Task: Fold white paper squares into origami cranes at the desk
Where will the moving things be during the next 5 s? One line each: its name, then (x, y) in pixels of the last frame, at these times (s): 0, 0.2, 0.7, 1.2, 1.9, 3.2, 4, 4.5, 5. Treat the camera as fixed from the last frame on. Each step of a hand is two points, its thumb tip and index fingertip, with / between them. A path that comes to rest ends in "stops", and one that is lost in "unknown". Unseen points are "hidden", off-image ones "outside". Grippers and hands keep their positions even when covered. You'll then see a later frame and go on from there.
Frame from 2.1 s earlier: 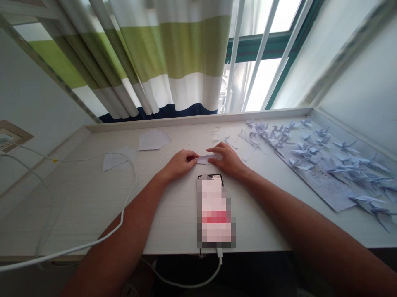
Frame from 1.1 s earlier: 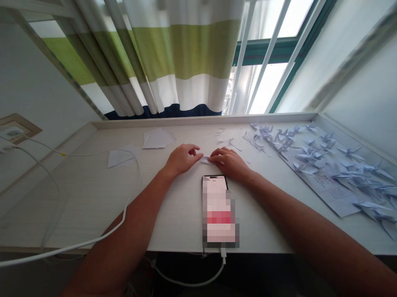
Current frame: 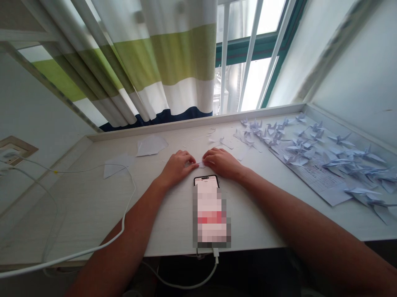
partly folded white origami paper: (200, 165) (201, 163) (201, 154) (199, 162) (198, 164) (197, 168) (200, 151) (203, 153) (205, 154)
left hand: (198, 164)/(196, 164) (198, 164)/(198, 164) (200, 155)/(199, 151) (199, 152)/(200, 154) (195, 149)/(199, 154) (197, 149)/(198, 157) (199, 147)/(201, 155) (204, 149)/(203, 158) (211, 156)/(209, 161)
right hand: (205, 162)/(203, 165) (205, 163)/(202, 161) (200, 151)/(201, 155) (197, 160)/(203, 161) (196, 163)/(201, 163) (195, 156)/(195, 161) (200, 148)/(201, 155) (199, 149)/(202, 155) (205, 146)/(210, 158)

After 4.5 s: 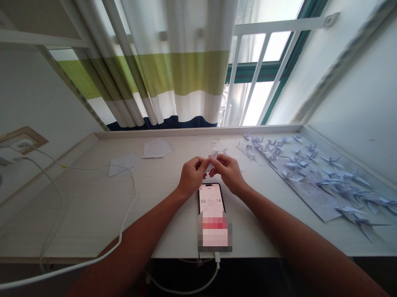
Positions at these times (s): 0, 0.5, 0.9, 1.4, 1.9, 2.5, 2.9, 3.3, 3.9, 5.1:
partly folded white origami paper: (211, 162) (213, 162) (214, 160) (210, 162) (210, 171) stops
left hand: (212, 158)/(209, 166) (218, 165)/(214, 169) (216, 163)/(213, 167) (206, 164)/(209, 163) (206, 171)/(208, 169) (208, 172)/(210, 168) (205, 172)/(207, 174) (205, 173)/(208, 167) (205, 172)/(206, 172) (205, 176)/(210, 174)
right hand: (209, 158)/(209, 163) (214, 155)/(216, 166) (215, 154)/(215, 162) (214, 162)/(212, 164) (215, 171)/(210, 170) (210, 173)/(209, 173) (211, 174)/(212, 176) (209, 171)/(208, 170) (210, 170)/(208, 171) (213, 175)/(209, 176)

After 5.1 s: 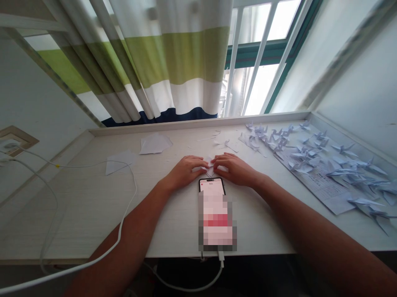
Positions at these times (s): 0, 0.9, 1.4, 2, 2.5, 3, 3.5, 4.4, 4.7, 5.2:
left hand: (206, 171)/(211, 169) (207, 167)/(210, 166) (206, 162)/(206, 163) (207, 163)/(210, 162) (206, 162)/(209, 161) (204, 159)/(207, 160) (205, 164)/(207, 166) (204, 165)/(203, 167) stops
right hand: (214, 169)/(210, 171) (213, 162)/(212, 164) (211, 165)/(212, 165) (212, 160)/(212, 160) (212, 160)/(212, 161) (206, 172)/(200, 167) (211, 168)/(206, 171) (210, 168)/(209, 168) (211, 163)/(210, 165) (212, 167)/(215, 168)

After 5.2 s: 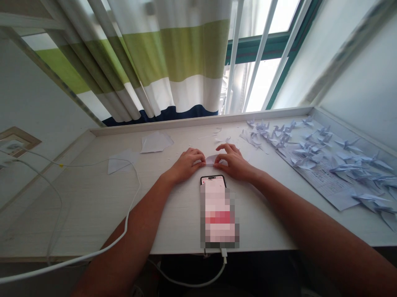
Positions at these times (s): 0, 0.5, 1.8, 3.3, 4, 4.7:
left hand: (206, 163)/(205, 165) (209, 165)/(209, 168) (208, 170)/(207, 172) (207, 169)/(211, 161) (210, 170)/(212, 168) (214, 172)/(214, 171)

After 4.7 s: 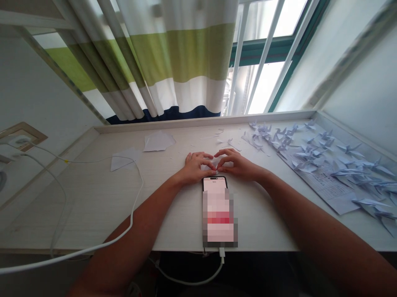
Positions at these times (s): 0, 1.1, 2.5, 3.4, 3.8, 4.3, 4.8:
partly folded white origami paper: (215, 165) (213, 162) (210, 165) (214, 165) (214, 157) (217, 161) (215, 162)
left hand: (215, 173)/(215, 172) (212, 167)/(214, 169) (206, 167)/(205, 169) (208, 158)/(205, 155) (217, 156)/(218, 160) (218, 157)/(219, 161) (220, 159)/(220, 161)
right hand: (218, 169)/(219, 171) (217, 168)/(216, 171) (216, 165)/(208, 166) (213, 159)/(217, 160) (214, 151)/(216, 149) (215, 151)/(214, 150) (210, 156)/(212, 159)

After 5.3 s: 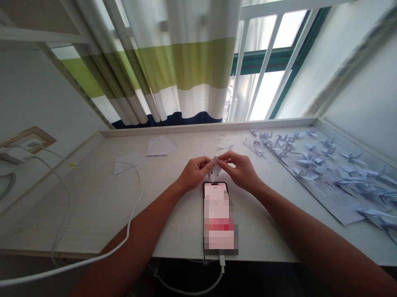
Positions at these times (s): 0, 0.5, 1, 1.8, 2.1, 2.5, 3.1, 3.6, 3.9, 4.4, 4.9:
partly folded white origami paper: (215, 167) (215, 171) (208, 167) (211, 163) (209, 172) (207, 189) (208, 188) (208, 190) (210, 189) (215, 164) (214, 167)
left hand: (217, 162)/(217, 165) (217, 163)/(218, 165) (212, 156)/(211, 158) (215, 167)/(212, 161) (215, 177)/(215, 168) (209, 191)/(223, 171) (209, 191)/(224, 168) (209, 192)/(225, 168) (212, 191)/(224, 173) (218, 171)/(215, 155) (217, 166)/(215, 161)
right hand: (215, 159)/(215, 162) (215, 159)/(217, 162) (215, 164)/(210, 165) (216, 169)/(211, 169) (214, 177)/(213, 177) (212, 193)/(211, 193) (212, 190)/(212, 190) (211, 190)/(210, 191) (211, 189)/(211, 190) (213, 170)/(209, 158) (215, 166)/(215, 159)

